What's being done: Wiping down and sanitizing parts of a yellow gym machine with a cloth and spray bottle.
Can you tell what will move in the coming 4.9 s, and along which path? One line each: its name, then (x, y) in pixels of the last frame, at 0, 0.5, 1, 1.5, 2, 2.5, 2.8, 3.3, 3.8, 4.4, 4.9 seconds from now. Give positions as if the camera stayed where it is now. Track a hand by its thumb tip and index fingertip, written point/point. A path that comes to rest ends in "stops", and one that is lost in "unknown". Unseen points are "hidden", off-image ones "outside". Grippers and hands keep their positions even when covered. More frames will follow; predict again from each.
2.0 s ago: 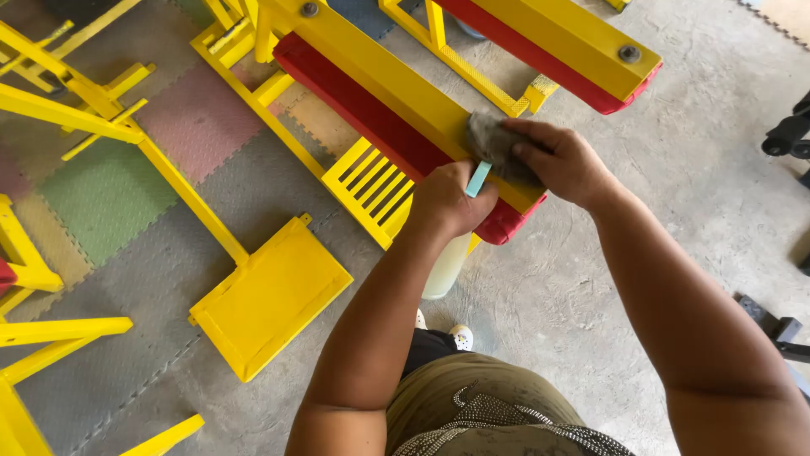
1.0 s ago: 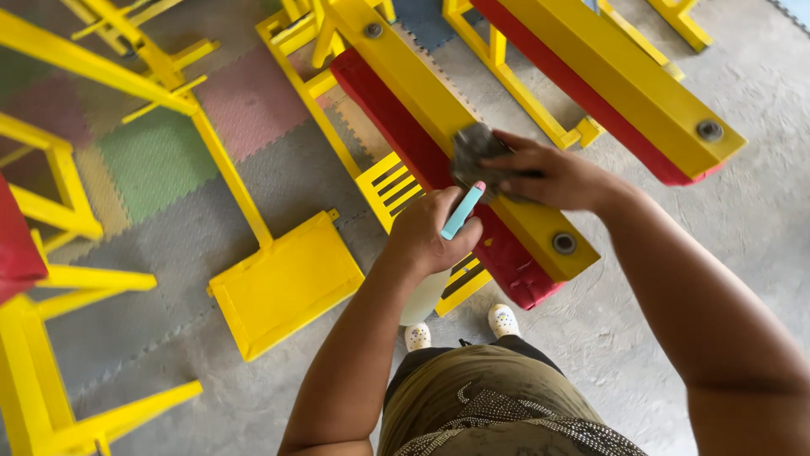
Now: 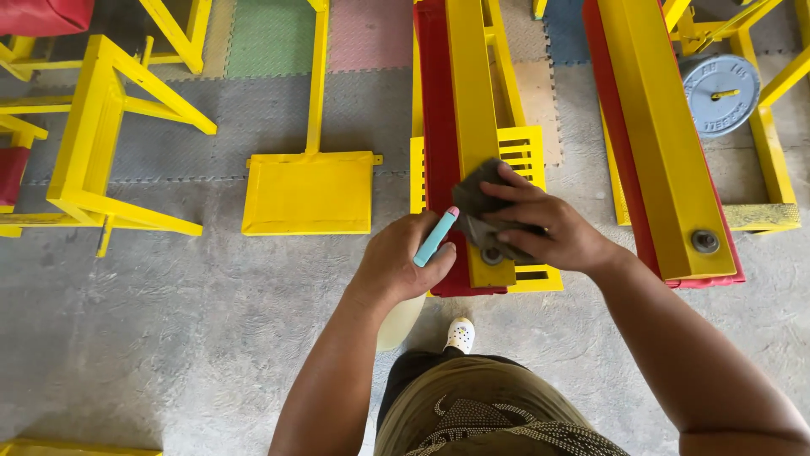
dark gray cleaning cloth: (487, 210) (484, 186) (504, 226) (485, 243) (431, 251) (435, 126) (447, 222) (422, 201) (408, 200) (417, 213) (428, 225)
translucent spray bottle with teal trigger head: (408, 296) (409, 326) (397, 340) (386, 343) (381, 354) (423, 365) (424, 371) (418, 381) (381, 341) (327, 283) (345, 277)
left hand: (452, 249)/(436, 247) (454, 279)/(443, 273) (443, 291)/(437, 276) (436, 298)/(428, 284) (418, 295)/(408, 275) (446, 299)/(433, 281) (446, 300)/(432, 294) (434, 308)/(423, 286) (413, 281)/(397, 271) (394, 239)/(390, 226) (396, 238)/(391, 226)
right hand: (505, 238)/(488, 219) (495, 210)/(485, 194) (499, 250)/(489, 240) (494, 261)/(484, 251) (449, 248)/(432, 237) (442, 147)/(442, 120) (455, 226)/(433, 214) (419, 236)/(419, 208) (413, 231)/(417, 190) (420, 233)/(429, 198) (436, 245)/(439, 211)

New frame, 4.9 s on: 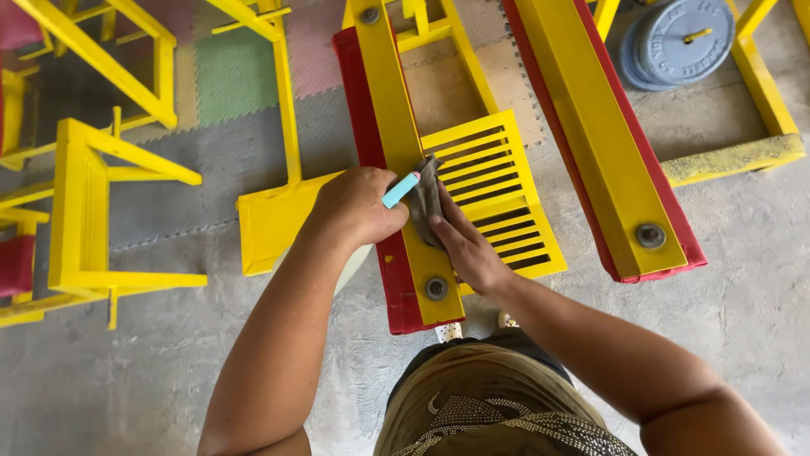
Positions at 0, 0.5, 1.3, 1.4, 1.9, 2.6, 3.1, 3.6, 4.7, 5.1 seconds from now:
dark gray cleaning cloth: (427, 199) (418, 160) (395, 89) (398, 110) (424, 216) (400, 114) (416, 203) (374, 54) (374, 61) (381, 131)
translucent spray bottle with teal trigger head: (351, 253) (362, 248) (361, 242) (354, 240) (357, 227) (358, 214) (360, 193) (353, 171) (334, 156) (336, 162)
left hand: (395, 211)/(389, 201) (397, 199)/(390, 189) (386, 188)/(379, 188) (382, 187)/(373, 186) (389, 169)/(384, 173) (386, 155)/(376, 156) (387, 131)/(379, 135) (369, 103)/(359, 109) (349, 94)/(342, 100) (355, 95)/(344, 96)
right hand: (436, 216)/(436, 186) (429, 188)/(431, 147) (394, 114)/(397, 80) (399, 141)/(395, 114) (451, 251)/(419, 222) (399, 139)/(417, 109) (415, 222)/(428, 183) (369, 79)/(377, 42) (378, 72)/(387, 59) (389, 138)/(391, 127)

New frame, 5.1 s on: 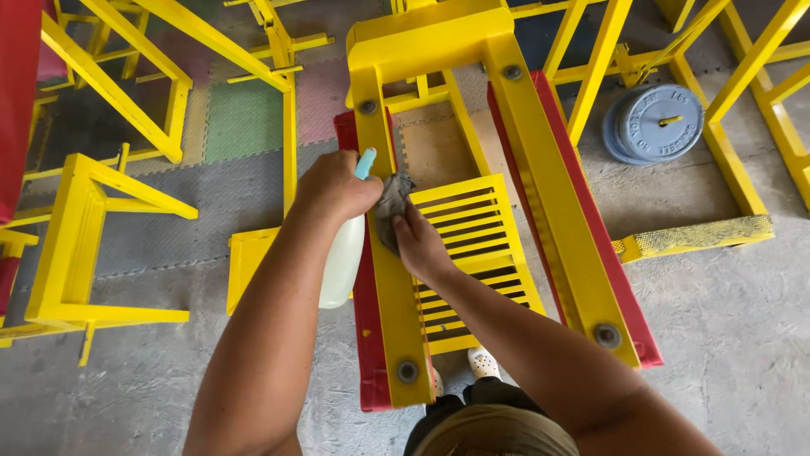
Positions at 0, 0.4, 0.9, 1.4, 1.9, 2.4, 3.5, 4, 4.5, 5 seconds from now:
dark gray cleaning cloth: (392, 206) (384, 203) (401, 245) (412, 319) (411, 347) (426, 290) (408, 248) (408, 265) (404, 255) (404, 187)
translucent spray bottle with teal trigger head: (344, 247) (355, 364) (379, 432) outside outside outside (460, 430) (488, 366) (451, 363) (445, 328)
left hand: (369, 181)/(357, 179) (390, 274)/(374, 273) (411, 353)/(395, 337) (426, 446)/(413, 431) outside/(416, 438) outside/(420, 451) (451, 373)/(438, 363) (467, 315)/(445, 309) (435, 311)/(414, 303) (430, 276)/(415, 275)
right hand: (400, 217)/(403, 201) (379, 227)/(395, 197) (401, 275)/(396, 255) (401, 355)/(395, 321) (414, 359)/(393, 348) (429, 293)/(402, 288) (397, 194)/(374, 212) (388, 202)/(369, 238) (387, 206)/(369, 233) (405, 128)/(375, 151)

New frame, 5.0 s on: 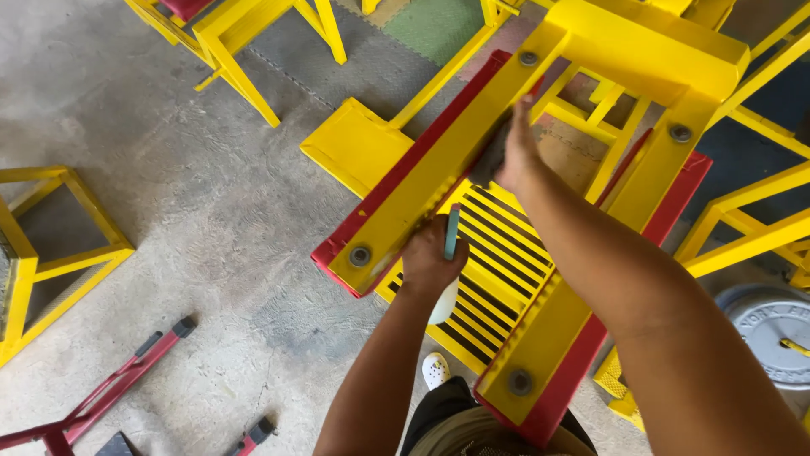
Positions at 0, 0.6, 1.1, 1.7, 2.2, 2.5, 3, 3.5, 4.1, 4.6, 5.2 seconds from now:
dark gray cleaning cloth: (492, 153) (509, 115) (494, 133) (511, 146) (598, 134) (581, 154) (602, 85) (507, 180) (497, 175) (538, 141) (568, 111)
translucent spray bottle with teal trigger head: (444, 291) (460, 262) (463, 258) (464, 265) (520, 241) (544, 233) (554, 319) (505, 341) (489, 342) (477, 390) (520, 350)
left hand: (461, 241)/(450, 232) (475, 211)/(460, 196) (480, 214)/(463, 194) (473, 222)/(455, 194) (535, 178)/(530, 140) (576, 149)/(557, 131) (575, 224)/(551, 227) (515, 249)/(493, 256) (488, 246)/(467, 253) (463, 307)/(447, 307) (513, 271)/(496, 264)
right hand: (532, 96)/(489, 104) (549, 49)/(496, 59) (495, 102)/(469, 106) (544, 118)/(502, 115) (607, 191)/(582, 154) (544, 205)/(531, 168) (581, 121)/(573, 101) (515, 204)/(488, 194) (472, 202)/(463, 178) (514, 160)/(502, 142) (545, 131)/(536, 115)

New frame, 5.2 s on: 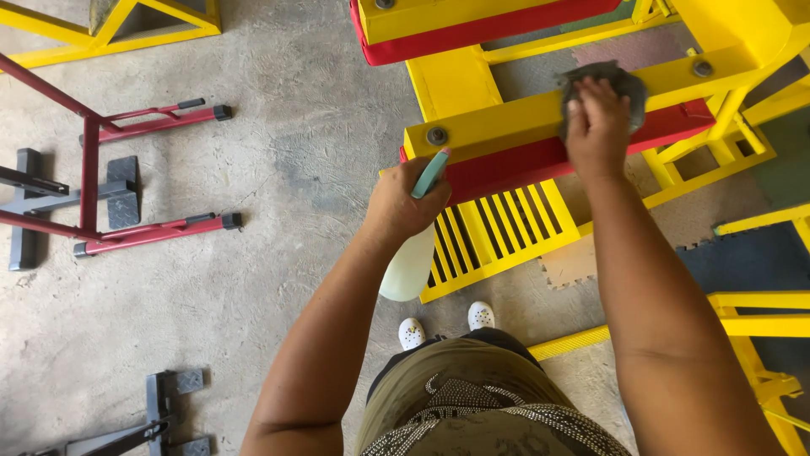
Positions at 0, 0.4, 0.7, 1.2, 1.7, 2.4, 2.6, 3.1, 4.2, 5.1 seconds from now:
dark gray cleaning cloth: (602, 98) (476, 80) (391, 135) (483, 163) (456, 167) (460, 179) (441, 190) (563, 166) (509, 180) (498, 185)
translucent spray bottle with teal trigger head: (410, 253) (373, 272) (358, 283) (375, 290) (390, 293) (375, 297) (367, 296) (400, 291) (449, 274) (481, 301)
left hand: (445, 187)/(439, 178) (382, 204)/(376, 199) (352, 214)/(352, 210) (384, 224)/(377, 218) (404, 225)/(391, 225) (393, 228)/(381, 226) (395, 228)/(379, 217) (441, 230)/(426, 225) (482, 213)/(473, 203) (496, 223)/(477, 225)
right hand: (570, 105)/(573, 87) (501, 74)/(485, 69) (362, 175)/(363, 167) (471, 198)/(455, 174) (433, 198)/(427, 172) (431, 209)/(429, 185) (409, 225)/(399, 195) (527, 181)/(541, 160) (483, 215)/(481, 189) (483, 222)/(473, 194)

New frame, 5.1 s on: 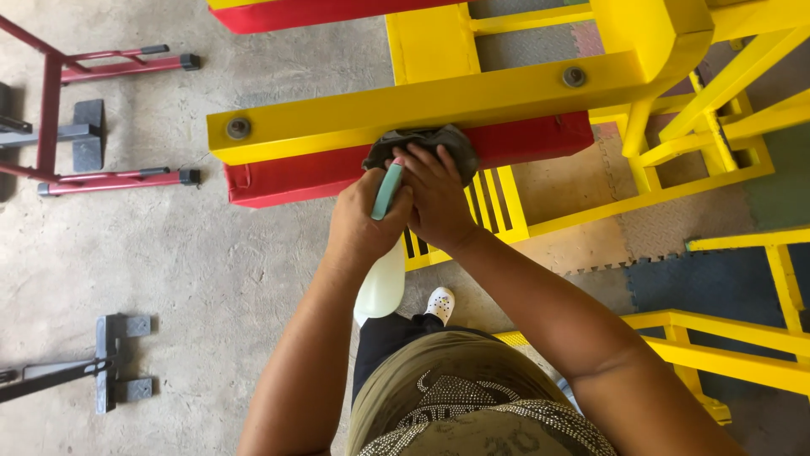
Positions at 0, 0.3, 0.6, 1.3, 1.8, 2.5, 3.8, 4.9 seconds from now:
dark gray cleaning cloth: (424, 152) (520, 132) (464, 139) (596, 105) (519, 125) (581, 121) (566, 125) (504, 143)
translucent spray bottle with teal trigger head: (382, 269) (369, 268) (355, 272) (395, 246) (439, 240) (465, 242) (404, 252) (352, 261)
left hand: (407, 191)/(390, 191) (386, 197)/(373, 198) (370, 201)/(360, 199) (428, 178)/(417, 175) (481, 176)/(473, 168) (507, 177)/(494, 174) (440, 187)/(434, 184) (375, 198)/(372, 201)
right hand: (404, 190)/(397, 159) (485, 163)/(484, 139) (426, 165)/(433, 134) (557, 128)/(562, 110) (491, 168)/(490, 135) (572, 139)/(573, 118) (554, 152)/(554, 129) (502, 149)/(505, 142)

